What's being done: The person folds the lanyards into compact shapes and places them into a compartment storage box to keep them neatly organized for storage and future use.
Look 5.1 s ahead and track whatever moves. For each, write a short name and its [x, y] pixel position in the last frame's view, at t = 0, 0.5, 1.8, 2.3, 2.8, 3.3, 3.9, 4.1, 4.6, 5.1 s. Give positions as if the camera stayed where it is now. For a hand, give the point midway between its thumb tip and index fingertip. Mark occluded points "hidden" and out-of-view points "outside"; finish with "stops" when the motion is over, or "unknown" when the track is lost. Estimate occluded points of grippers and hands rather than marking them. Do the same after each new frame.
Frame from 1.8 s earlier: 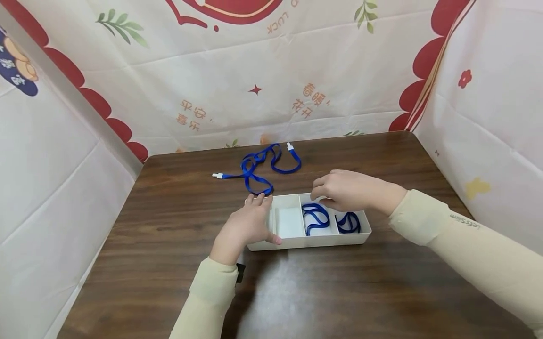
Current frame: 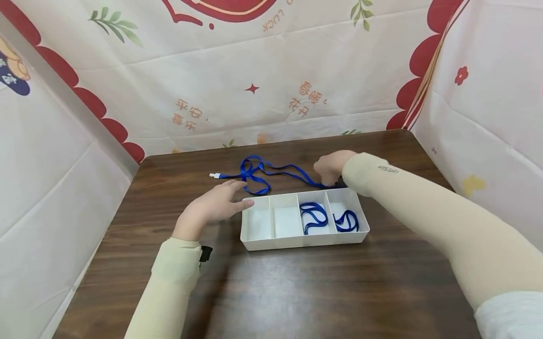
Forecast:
blue lanyard with white clip: [299, 174] [303, 176] [276, 181] [283, 176] [289, 173] [287, 170] [300, 163] [297, 165] [302, 165] [319, 168]
left hand: [258, 192] [263, 195] [276, 158] [293, 172] [297, 160] [297, 150] [315, 169] [319, 174] [319, 183] [323, 191]
right hand: [335, 178] [338, 175] [283, 173] [292, 179] [306, 194] [307, 205] [310, 162] [304, 162] [309, 158] [330, 149]

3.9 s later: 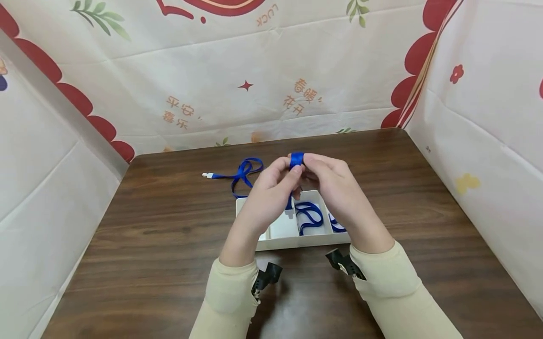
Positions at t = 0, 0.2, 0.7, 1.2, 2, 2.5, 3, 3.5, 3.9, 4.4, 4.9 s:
blue lanyard with white clip: [296, 163] [293, 165] [299, 165] [315, 168] [291, 175] [290, 179] [301, 184] [296, 174] [298, 176] [287, 176] [289, 184]
left hand: [311, 168] [315, 174] [315, 183] [319, 192] [307, 166] [302, 171] [307, 182] [301, 174] [309, 177] [301, 160] [303, 156]
right hand: [306, 161] [300, 161] [305, 157] [326, 148] [310, 166] [304, 163] [299, 167] [307, 165] [309, 158] [295, 184] [298, 186]

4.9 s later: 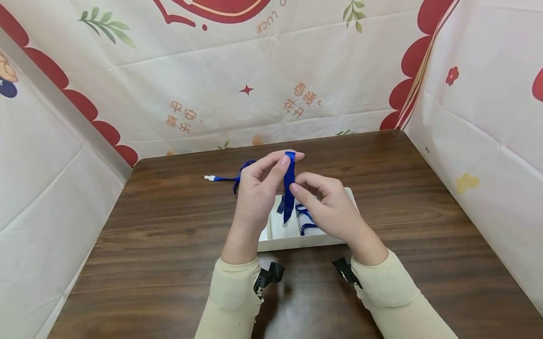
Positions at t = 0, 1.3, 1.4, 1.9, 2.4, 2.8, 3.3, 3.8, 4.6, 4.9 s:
blue lanyard with white clip: [289, 184] [292, 177] [292, 177] [290, 179] [290, 177] [290, 182] [297, 180] [280, 184] [281, 181] [273, 178]
left hand: [302, 157] [301, 154] [301, 154] [302, 152] [300, 149] [304, 153] [311, 156] [287, 132] [290, 153] [277, 146]
right hand: [298, 186] [299, 183] [301, 183] [302, 188] [301, 193] [309, 175] [301, 180] [286, 207] [294, 203] [292, 210]

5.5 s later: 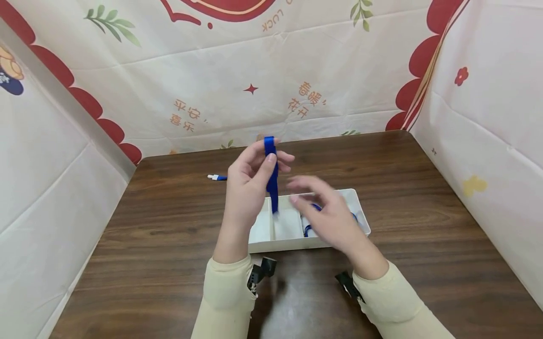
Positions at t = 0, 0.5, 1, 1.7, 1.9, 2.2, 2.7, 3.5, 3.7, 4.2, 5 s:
blue lanyard with white clip: [272, 176] [298, 194] [299, 170] [294, 164] [294, 165] [297, 163] [305, 166] [282, 173] [279, 174] [279, 181] [274, 173]
left hand: [287, 148] [311, 161] [315, 173] [313, 176] [314, 177] [316, 181] [321, 183] [283, 154] [280, 154] [279, 153] [275, 149]
right hand: [297, 193] [306, 162] [306, 147] [299, 131] [299, 131] [304, 128] [316, 132] [306, 198] [313, 196] [308, 215] [310, 209]

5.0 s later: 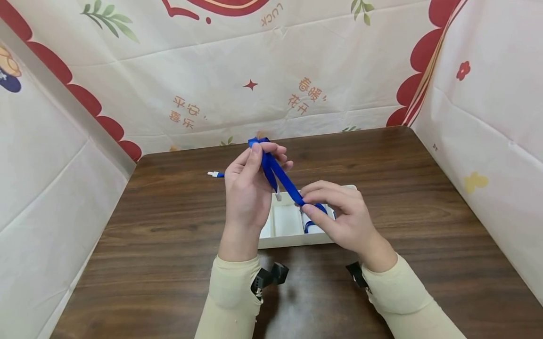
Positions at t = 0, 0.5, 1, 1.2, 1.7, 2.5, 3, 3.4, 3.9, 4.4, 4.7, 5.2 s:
blue lanyard with white clip: [274, 169] [279, 170] [284, 170] [283, 168] [269, 168] [283, 162] [283, 162] [285, 160] [290, 161] [324, 189] [329, 192] [331, 201]
left hand: [275, 145] [283, 149] [289, 150] [287, 145] [256, 121] [283, 136] [282, 133] [283, 133] [292, 141] [330, 179] [334, 184] [334, 190]
right hand: [310, 205] [311, 197] [301, 205] [302, 198] [303, 215] [314, 211] [315, 209] [315, 209] [317, 203] [333, 177] [332, 181] [330, 183]

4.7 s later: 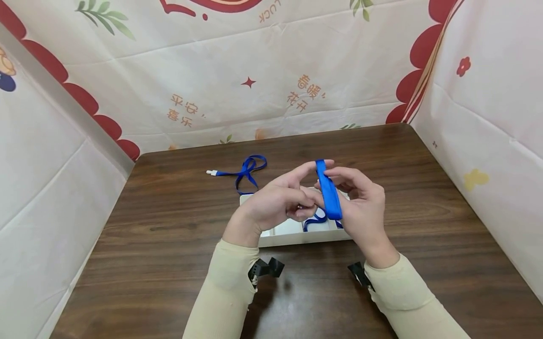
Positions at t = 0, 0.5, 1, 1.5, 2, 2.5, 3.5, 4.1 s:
blue lanyard with white clip: [328, 190] [330, 200] [331, 197] [328, 196] [312, 179] [308, 169] [301, 165] [300, 168]
left hand: [333, 182] [333, 188] [331, 187] [331, 183] [312, 170] [302, 157] [304, 158] [302, 150]
right hand: [331, 180] [329, 182] [331, 183] [331, 183] [325, 188] [320, 186] [317, 186] [310, 195]

